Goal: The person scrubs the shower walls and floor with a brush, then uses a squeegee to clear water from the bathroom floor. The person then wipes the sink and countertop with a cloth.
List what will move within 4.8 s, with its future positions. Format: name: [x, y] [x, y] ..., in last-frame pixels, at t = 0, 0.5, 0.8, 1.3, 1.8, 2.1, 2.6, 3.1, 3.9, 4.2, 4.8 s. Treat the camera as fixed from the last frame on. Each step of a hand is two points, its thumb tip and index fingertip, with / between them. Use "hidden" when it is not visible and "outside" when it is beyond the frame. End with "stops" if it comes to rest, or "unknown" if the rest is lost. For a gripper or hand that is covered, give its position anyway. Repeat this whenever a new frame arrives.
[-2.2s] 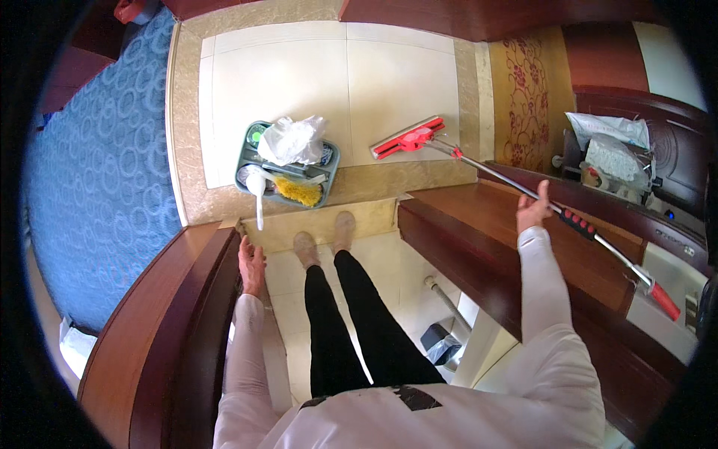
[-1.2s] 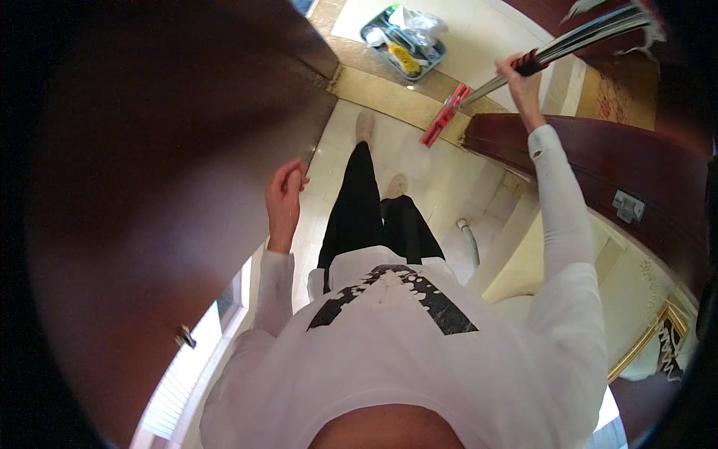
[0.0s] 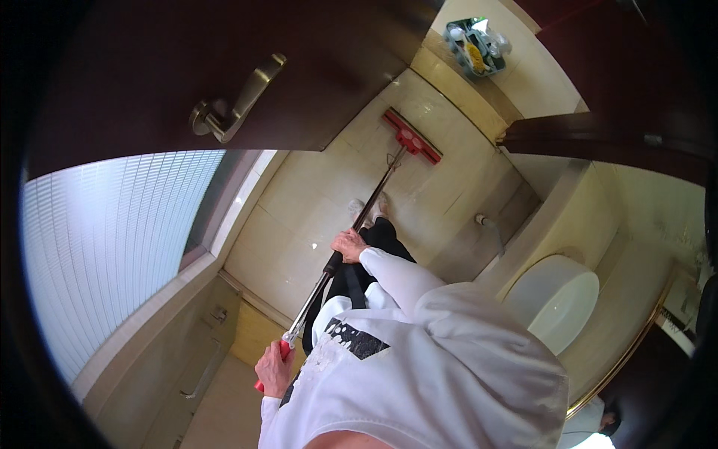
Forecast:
red sponge mop with metal pole: [360, 220] [385, 181] [374, 182] [286, 284] [361, 249] [412, 225] [319, 292] [391, 279] [257, 285] [287, 251] [244, 293]
left hand: [293, 351]/[280, 342] [321, 306]/[311, 302] [309, 307]/[300, 300] [236, 394]/[230, 395] [286, 342]/[280, 339] [332, 319]/[323, 313] [219, 371]/[213, 369] [287, 321]/[281, 315] [147, 336]/[142, 331] [198, 331]/[192, 327] [143, 348]/[137, 344]
right hand: [345, 252]/[340, 249] [373, 206]/[371, 205] [364, 203]/[362, 202] [272, 322]/[271, 321] [347, 268]/[347, 267] [393, 236]/[392, 237] [282, 311]/[287, 314] [366, 283]/[365, 281] [222, 304]/[219, 300] [263, 266]/[261, 262] [215, 313]/[213, 310]

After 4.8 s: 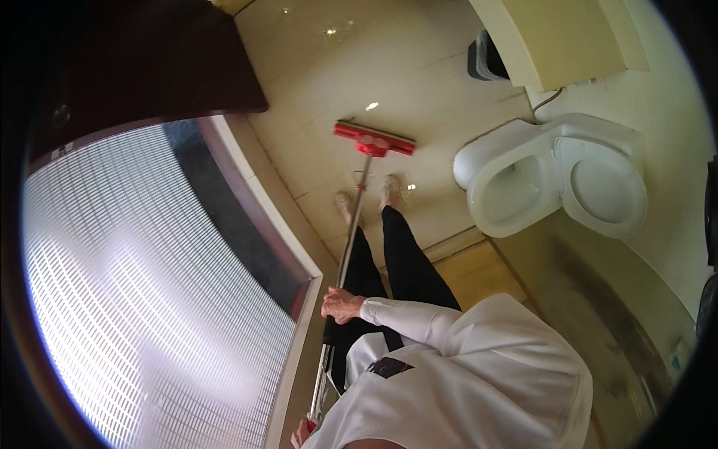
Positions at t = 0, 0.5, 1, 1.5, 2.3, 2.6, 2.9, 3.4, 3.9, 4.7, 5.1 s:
red sponge mop with metal pole: [344, 264] [413, 172] [327, 198] [344, 193] [342, 33] [326, 20] [330, 38] [417, 166] [367, 122] [471, 361] [446, 356]
left hand: [317, 423]/[309, 425] [325, 317]/[317, 310] [171, 290]/[169, 272] [244, 140]/[255, 140] unknown
right hand: [339, 314]/[335, 314] [390, 205]/[387, 204] [291, 209]/[289, 205] [349, 193]/[361, 190] [297, 3]/[299, 0] outside [284, 4]/[288, 0] [390, 133]/[390, 133] [326, 83]/[330, 79] [462, 284]/[471, 288] [430, 307]/[430, 313]

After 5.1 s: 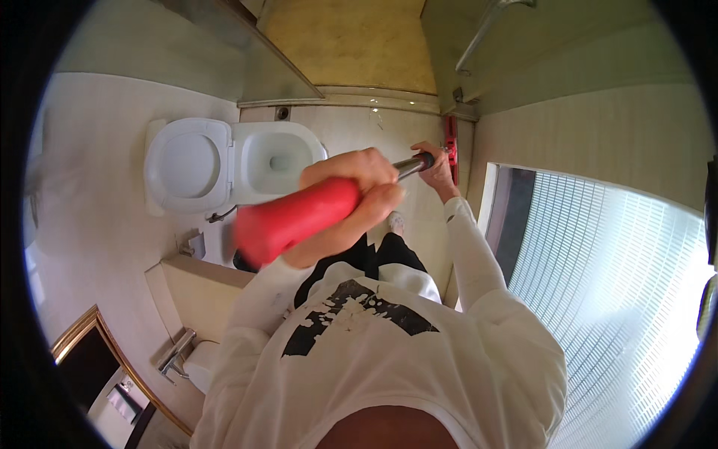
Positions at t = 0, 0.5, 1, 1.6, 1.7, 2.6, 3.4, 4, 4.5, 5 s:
red sponge mop with metal pole: [415, 164] [269, 136] [242, 131] [341, 187] [367, 206] [369, 162] [370, 148] [370, 139] [385, 142] [348, 129]
left hand: [383, 192]/[368, 201] [146, 146]/[147, 160] [141, 190]/[135, 188] [403, 377]/[373, 325] [466, 373]/[419, 348] [498, 257]/[482, 259] [528, 229]/[512, 234] [538, 216]/[522, 227] [551, 225]/[536, 239] [510, 186]/[499, 198]
right hand: [408, 159]/[412, 150] [304, 150]/[301, 144] [275, 155]/[271, 148] [341, 180]/[348, 186] [353, 189]/[363, 198] [358, 168]/[364, 168] [377, 164]/[380, 163] [389, 160]/[393, 157] [410, 165]/[412, 162] [363, 146]/[367, 143]

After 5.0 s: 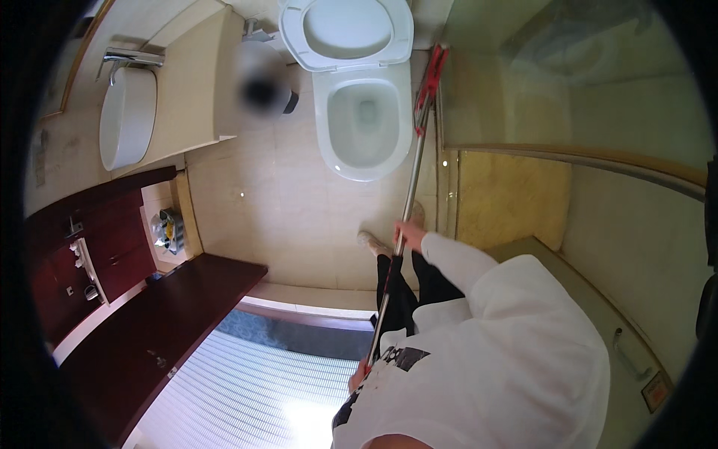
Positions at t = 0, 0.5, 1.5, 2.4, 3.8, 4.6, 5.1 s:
red sponge mop with metal pole: [407, 211] [405, 223] [406, 226] [407, 191] [394, 234] [286, 313] [268, 346]
left hand: [377, 371]/[367, 361] [373, 380]/[363, 370] [374, 378]/[362, 365] [376, 355]/[368, 343] [347, 400]/[336, 386] [244, 405]/[238, 390] [231, 420]/[224, 406]
right hand: [392, 224]/[395, 228] [390, 242]/[392, 244] [392, 244]/[395, 245] [395, 201]/[398, 204] [376, 247]/[379, 248] [261, 316]/[265, 320] [319, 247]/[325, 240]

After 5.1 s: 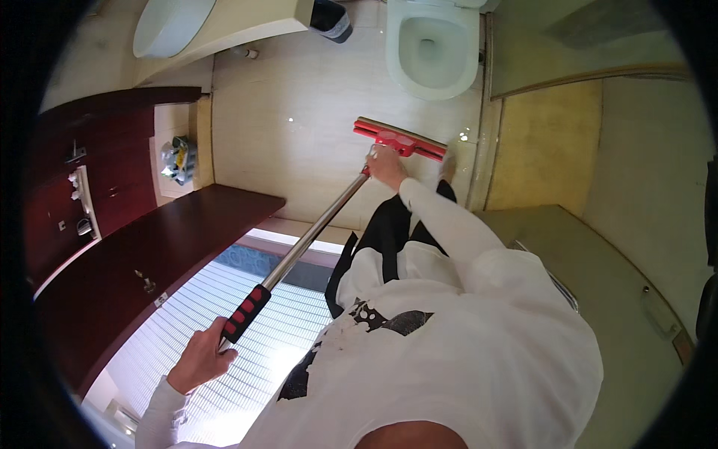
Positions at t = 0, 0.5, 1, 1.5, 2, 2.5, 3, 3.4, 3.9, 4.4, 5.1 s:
red sponge mop with metal pole: [298, 249] [389, 275] [355, 237] [297, 190] [290, 177] [326, 205] [310, 187] [280, 160] [312, 122] [331, 104] [312, 58]
left hand: [227, 351]/[222, 327] [281, 382]/[278, 357] [253, 326]/[259, 342] [203, 290]/[212, 297] [210, 270]/[218, 271] [215, 301]/[222, 284] [233, 275]/[238, 269] [236, 242]/[238, 219] [254, 217]/[249, 214] [300, 161]/[296, 121] [255, 102]/[231, 108]
right hand: [371, 154]/[378, 149] [478, 151]/[489, 160] [528, 84]/[525, 103] [506, 75]/[493, 91] [473, 96]/[457, 124] [516, 45]/[507, 63] [494, 109]/[474, 132] [457, 79]/[446, 99] [474, 52]/[456, 66] [453, 40]/[433, 57] [450, 66]/[452, 62]

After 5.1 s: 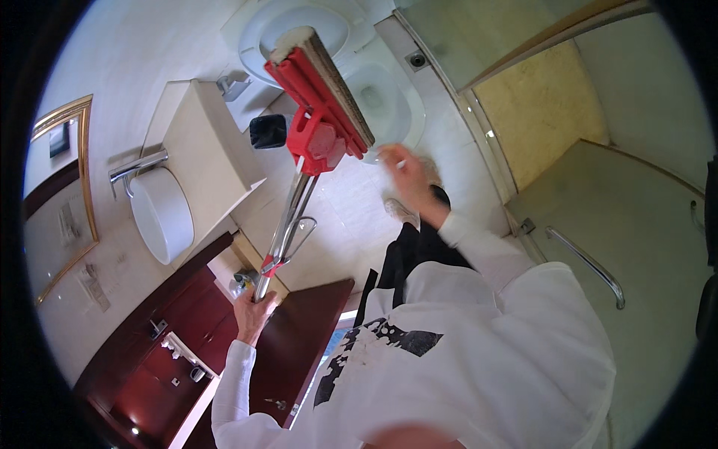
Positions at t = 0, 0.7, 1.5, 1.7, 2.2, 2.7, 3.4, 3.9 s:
red sponge mop with metal pole: [283, 230] [257, 254] [269, 276] [272, 283] [272, 313] [279, 322] [329, 310] [356, 308]
small dark bit of debris: hidden hidden hidden hidden [361, 106] [331, 95] [356, 106] [368, 111]
left hand: [274, 294]/[263, 304] [254, 324]/[246, 331] [260, 338]/[245, 350] [257, 340]/[246, 348] [257, 335]/[255, 330] [271, 342]/[267, 335] [329, 320]/[325, 314] [360, 328]/[351, 318]
right hand: [377, 161]/[378, 153] [386, 60]/[389, 78] [350, 151]/[317, 150] [343, 144]/[340, 148] [354, 96]/[355, 102] [329, 84]/[328, 89] [376, 82]/[381, 90] [368, 101]/[366, 93]

